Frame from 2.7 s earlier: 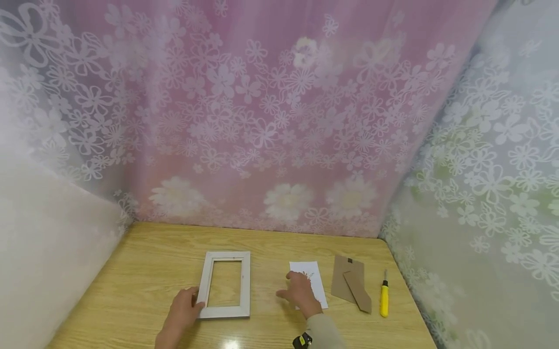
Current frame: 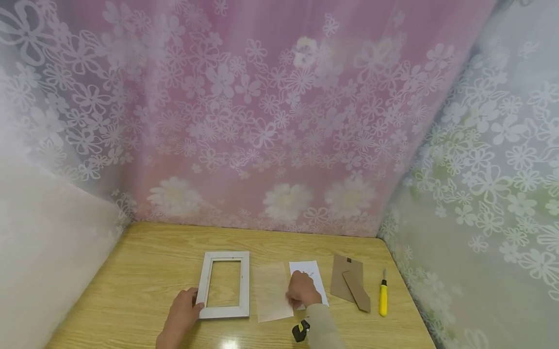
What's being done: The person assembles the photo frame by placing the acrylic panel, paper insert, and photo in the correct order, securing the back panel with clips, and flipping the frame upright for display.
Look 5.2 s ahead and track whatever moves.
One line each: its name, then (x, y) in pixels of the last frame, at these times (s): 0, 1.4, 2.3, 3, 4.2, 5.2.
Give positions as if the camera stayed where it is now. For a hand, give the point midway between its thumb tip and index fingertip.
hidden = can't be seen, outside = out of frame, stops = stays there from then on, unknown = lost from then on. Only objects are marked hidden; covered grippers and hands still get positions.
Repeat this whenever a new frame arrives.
clear acrylic panel: (273, 291) (270, 287) (257, 287) (248, 288) (241, 287) (234, 284)
right hand: (297, 289) (291, 283) (278, 282) (269, 283) (263, 283) (255, 286)

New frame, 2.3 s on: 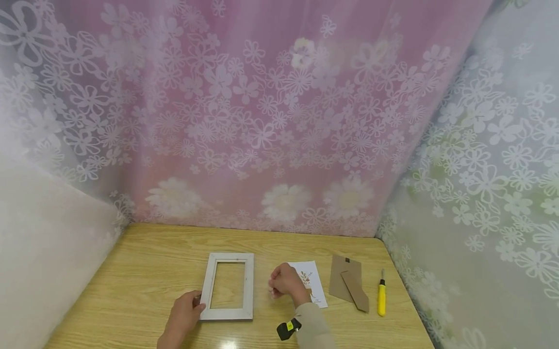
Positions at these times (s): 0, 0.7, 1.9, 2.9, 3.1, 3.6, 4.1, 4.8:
clear acrylic panel: (256, 287) (247, 288) (240, 287) (233, 285) stops
right hand: (276, 282) (268, 283) (262, 283) (254, 286) stops

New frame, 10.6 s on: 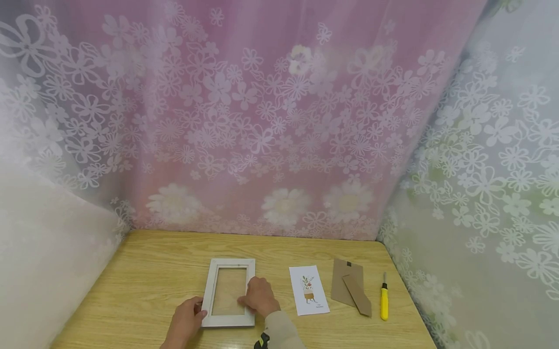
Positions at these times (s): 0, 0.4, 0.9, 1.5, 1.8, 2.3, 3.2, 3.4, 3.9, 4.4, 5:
white photo card with cartoon print: (308, 290) (308, 290) (308, 290) (311, 289) (311, 289) (310, 288) (300, 290) (297, 294) (288, 297) (279, 296) (270, 291)
right hand: (249, 299) (258, 297) (287, 289) (304, 294) (304, 292) (305, 288) (306, 290) (303, 290) (296, 292) (291, 289) (286, 286)

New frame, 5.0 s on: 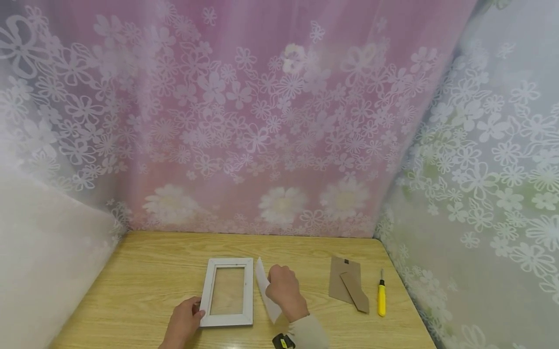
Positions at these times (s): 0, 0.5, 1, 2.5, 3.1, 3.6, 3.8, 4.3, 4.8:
white photo card with cartoon print: (267, 290) (261, 285) (250, 288) (239, 288) (237, 285) (236, 286) (235, 286) stops
right hand: (283, 284) (278, 281) (263, 282) (254, 281) (253, 279) (255, 283) (255, 284) stops

